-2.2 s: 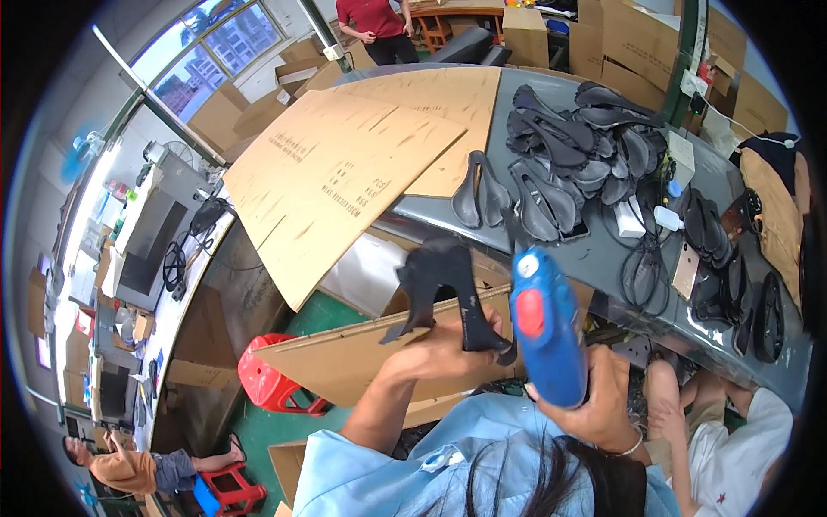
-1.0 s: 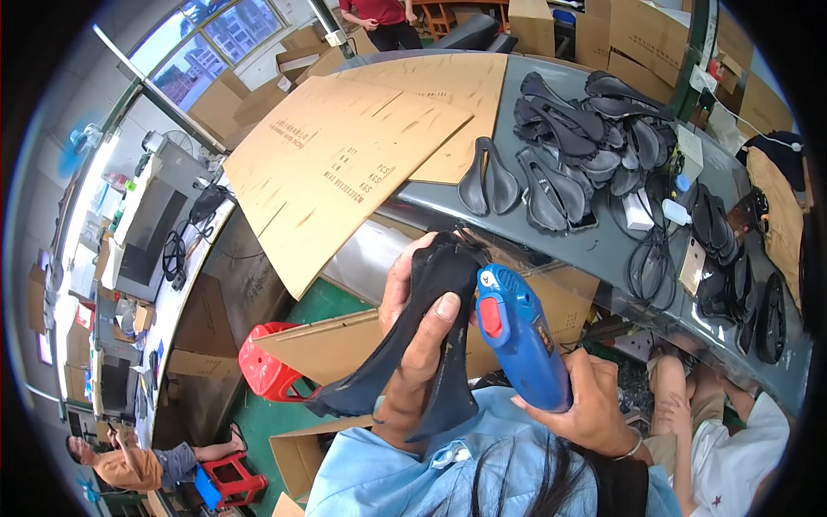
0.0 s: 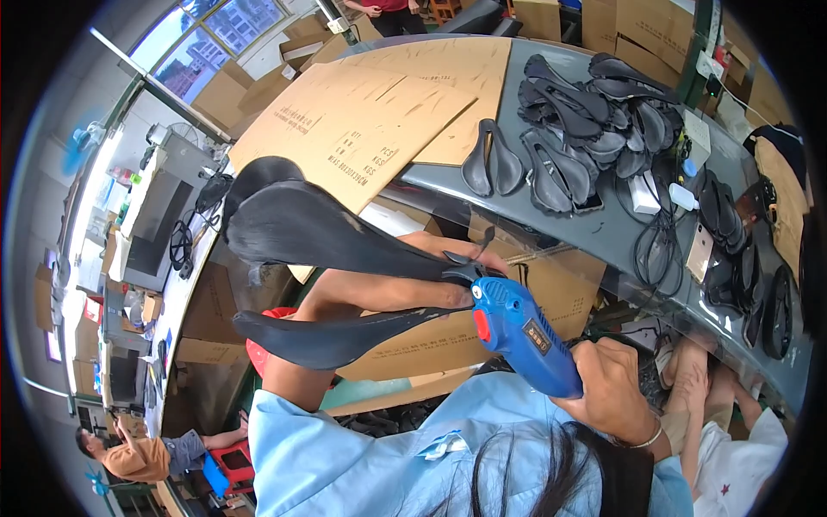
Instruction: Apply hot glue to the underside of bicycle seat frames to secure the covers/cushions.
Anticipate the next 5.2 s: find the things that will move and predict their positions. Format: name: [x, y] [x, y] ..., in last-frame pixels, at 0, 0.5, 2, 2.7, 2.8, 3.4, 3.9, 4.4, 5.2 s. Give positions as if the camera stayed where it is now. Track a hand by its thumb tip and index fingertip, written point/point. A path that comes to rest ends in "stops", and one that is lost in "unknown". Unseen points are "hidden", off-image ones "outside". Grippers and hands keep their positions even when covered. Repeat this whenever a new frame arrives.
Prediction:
blue electric cutting tool: [522, 336] [526, 317] [526, 310] [525, 320] [529, 323] [633, 217] [539, 315] [530, 323] [573, 298]
black bicycle saddle with cutout: [346, 271] [381, 244] [420, 287] [404, 304] [411, 304] [518, 285] [409, 215] [411, 200] [476, 175]
left hand: [471, 307]/[497, 273] [361, 217]/[382, 151] [471, 252]/[468, 229] [474, 292]/[487, 271] [468, 314]/[479, 290] [531, 346]/[544, 295] [420, 245]/[426, 232] [461, 266]/[457, 251] [500, 214]/[487, 188]
right hand: [553, 389]/[576, 367] [543, 378]/[572, 358] [542, 376]/[574, 351] [553, 373]/[581, 353] [560, 374]/[584, 352] [589, 296]/[602, 260] [550, 367]/[577, 349] [548, 376]/[569, 354] [564, 347]/[594, 329]

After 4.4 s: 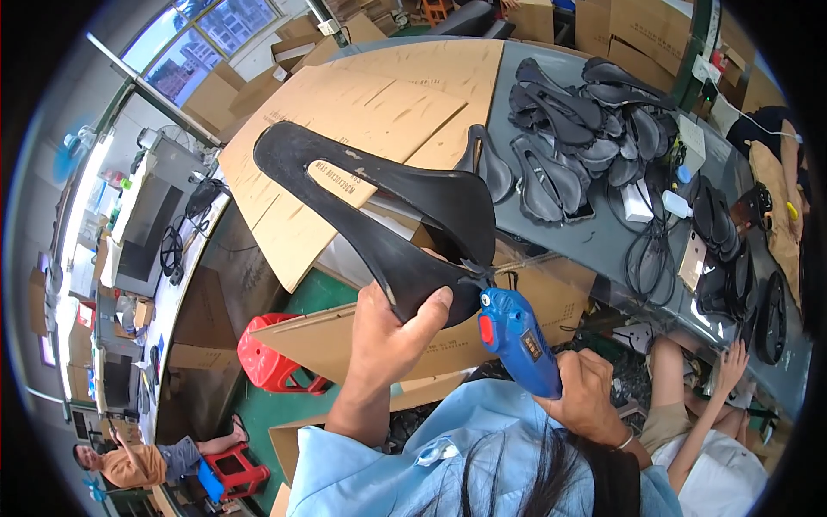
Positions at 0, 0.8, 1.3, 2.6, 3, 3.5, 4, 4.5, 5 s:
blue electric cutting tool: [518, 340] [563, 313] [587, 316] [630, 233] [615, 240] [508, 325] [509, 330] [516, 328] [578, 243]
black bicycle saddle with cutout: [394, 220] [480, 170] [483, 138] [473, 147] stops
black bicycle saddle with cutout: [548, 178] [548, 178] [548, 178] [547, 267] [510, 285] [471, 225] [481, 232] [498, 243] [511, 327]
left hand: [445, 291]/[442, 274] [488, 230]/[475, 202] [461, 150]/[447, 140] [526, 338]/[531, 341] [470, 256]/[480, 242] [420, 281]/[420, 241] [436, 308]/[416, 256] [453, 309]/[439, 260] [493, 292]/[505, 284]
right hand: [536, 392]/[557, 372] [552, 362]/[584, 344] [572, 363]/[604, 352] [594, 287]/[619, 269] [581, 303]/[616, 287] [503, 384]/[541, 364] [502, 398]/[541, 373] [509, 395]/[551, 372] [546, 326]/[588, 290]

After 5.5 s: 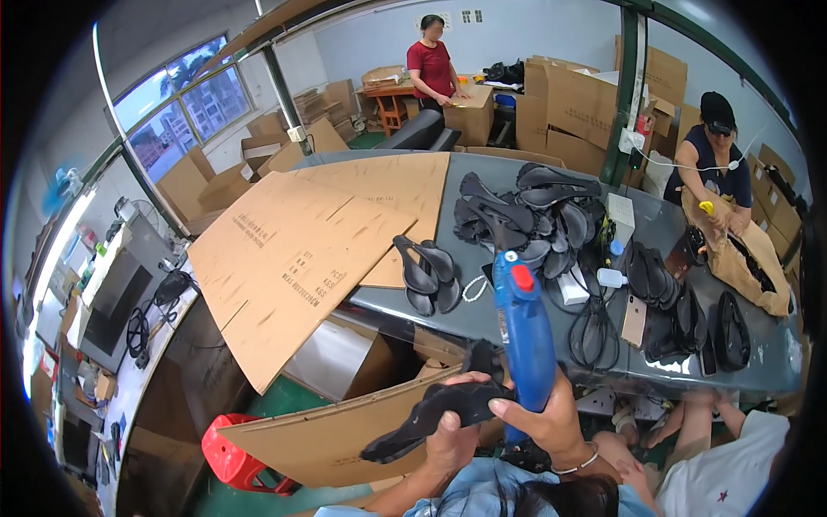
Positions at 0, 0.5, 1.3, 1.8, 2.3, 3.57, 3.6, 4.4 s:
blue electric cutting tool: [525, 328] [543, 331] [481, 381] [467, 409] [472, 407] [475, 424] [475, 424] [467, 425]
black bicycle saddle with cutout: [439, 407] [426, 416] [376, 388] [356, 399] [347, 400] [317, 357] [318, 356] [387, 375]
left hand: [447, 415]/[470, 381] [424, 401]/[446, 375] [352, 381]/[386, 334] [335, 398]/[360, 345] [350, 384]/[351, 345] [419, 392]/[423, 366] [418, 393]/[424, 368] [469, 404]/[462, 378]
right hand: [495, 405]/[513, 370] [498, 396]/[528, 372] [478, 439]/[515, 411] [482, 460]/[507, 436] [490, 456]/[515, 433] [500, 463]/[524, 444] [501, 464]/[524, 444] [482, 483]/[504, 447]

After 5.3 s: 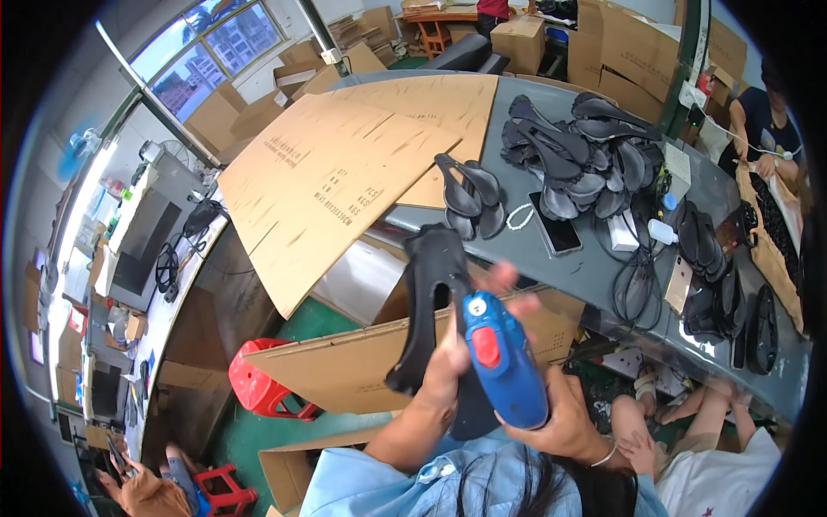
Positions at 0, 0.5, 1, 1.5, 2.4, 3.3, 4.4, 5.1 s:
blue electric cutting tool: [503, 359] [521, 345] [519, 347] [518, 355] [498, 363] [501, 348] [499, 353] [497, 364]
black bicycle saddle with cutout: [439, 323] [416, 347] [407, 355] [345, 324] [353, 296] [389, 314] [400, 333] [402, 351]
left hand: [459, 345]/[495, 277] [438, 302]/[429, 245] [454, 318]/[444, 252] [431, 320]/[454, 287] [468, 338]/[490, 296] [395, 274]/[380, 240] [453, 315]/[453, 286] [431, 353]/[447, 326]
right hand: [504, 425]/[530, 388] [510, 416]/[551, 382] [518, 415]/[553, 383] [539, 409]/[562, 388] [513, 422]/[539, 396] [502, 416]/[536, 384] [514, 412]/[544, 391] [524, 411]/[547, 392]

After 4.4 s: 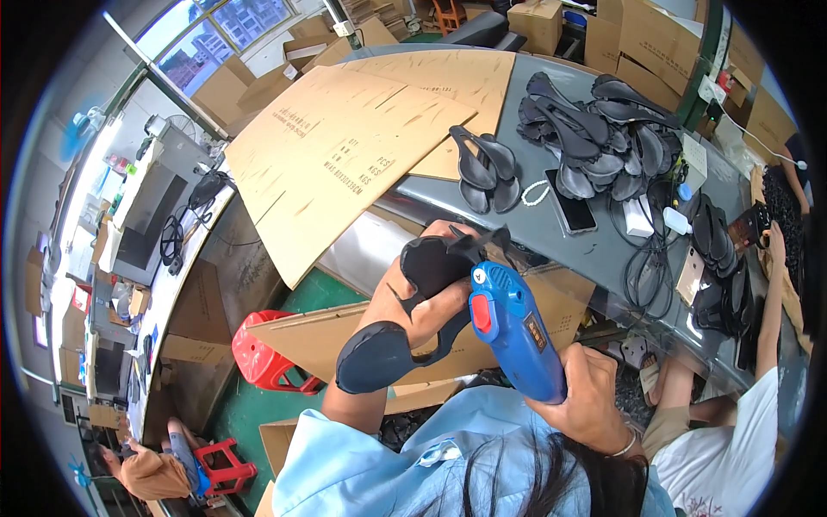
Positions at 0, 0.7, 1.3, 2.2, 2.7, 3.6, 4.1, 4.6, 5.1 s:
blue electric cutting tool: [514, 330] [512, 342] [618, 243] [518, 338] [525, 338] [602, 318] [614, 317] [644, 224] [680, 239]
black bicycle saddle with cutout: [413, 304] [413, 324] [491, 298] [408, 213] [438, 203] [475, 155] stops
black bicycle saddle with cutout: [628, 111] [628, 111] [628, 111] [628, 111] [628, 111] [650, 101] [692, 66] [609, 251] [562, 299]
left hand: [470, 287]/[471, 256] [445, 326]/[462, 298] [519, 378]/[530, 312] [442, 279]/[439, 278] [436, 218]/[425, 219] [602, 111]/[584, 113] [576, 74]/[569, 68] [533, 236]/[536, 226] [491, 261]/[496, 252]
right hand: [526, 392]/[559, 371] [537, 392]/[562, 373] [570, 316]/[590, 287] [532, 391]/[552, 368] [516, 391]/[551, 369] [587, 355]/[607, 351] [591, 357]/[618, 345] [607, 272]/[636, 260] [626, 295]/[642, 285]

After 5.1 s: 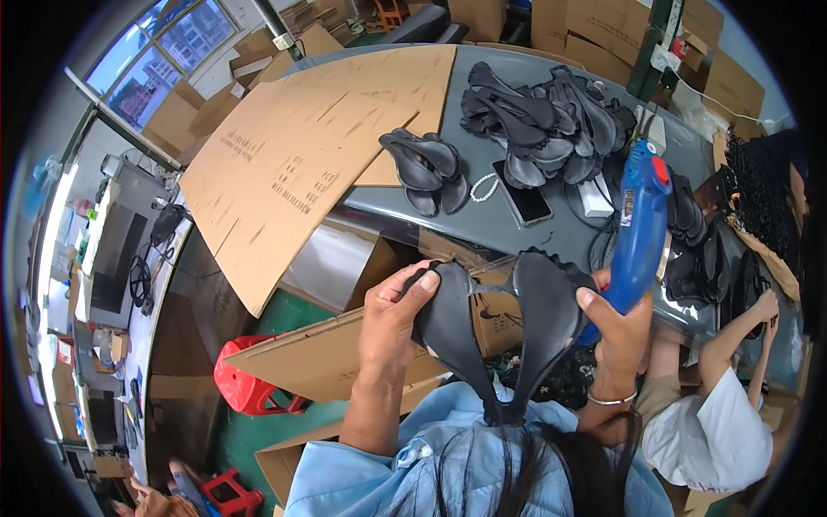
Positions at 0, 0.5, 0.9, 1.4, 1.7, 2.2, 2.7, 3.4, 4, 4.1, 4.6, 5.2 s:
blue electric cutting tool: [638, 226] [485, 327] [475, 329] [477, 326] [542, 240] [575, 212] [481, 309] [452, 338] [464, 332] [464, 330] [467, 332] [474, 338]
black bicycle saddle with cutout: [498, 323] [414, 243] [409, 238] [418, 250] [466, 324] [476, 327] [304, 320] [300, 327] [275, 334] [264, 332] [242, 341] [222, 268]
left hand: [433, 276]/[440, 264] [381, 275]/[375, 239] [385, 287]/[372, 246] [398, 286]/[395, 247] [444, 295]/[449, 275] [462, 344]/[512, 330] [317, 311]/[360, 234] [307, 347]/[335, 249] [329, 303]/[338, 252] [331, 294]/[330, 245] [358, 283]/[340, 242] [393, 295]/[400, 257]
right hand: [583, 292]/[601, 279] [484, 382]/[521, 355] [479, 387]/[515, 363] [481, 388]/[520, 362] [500, 332]/[544, 288] [531, 298]/[553, 251] [459, 396]/[510, 349] [446, 431]/[494, 376] [463, 408]/[513, 371] [464, 408]/[513, 369] [470, 409]/[517, 373] [485, 406]/[530, 375]

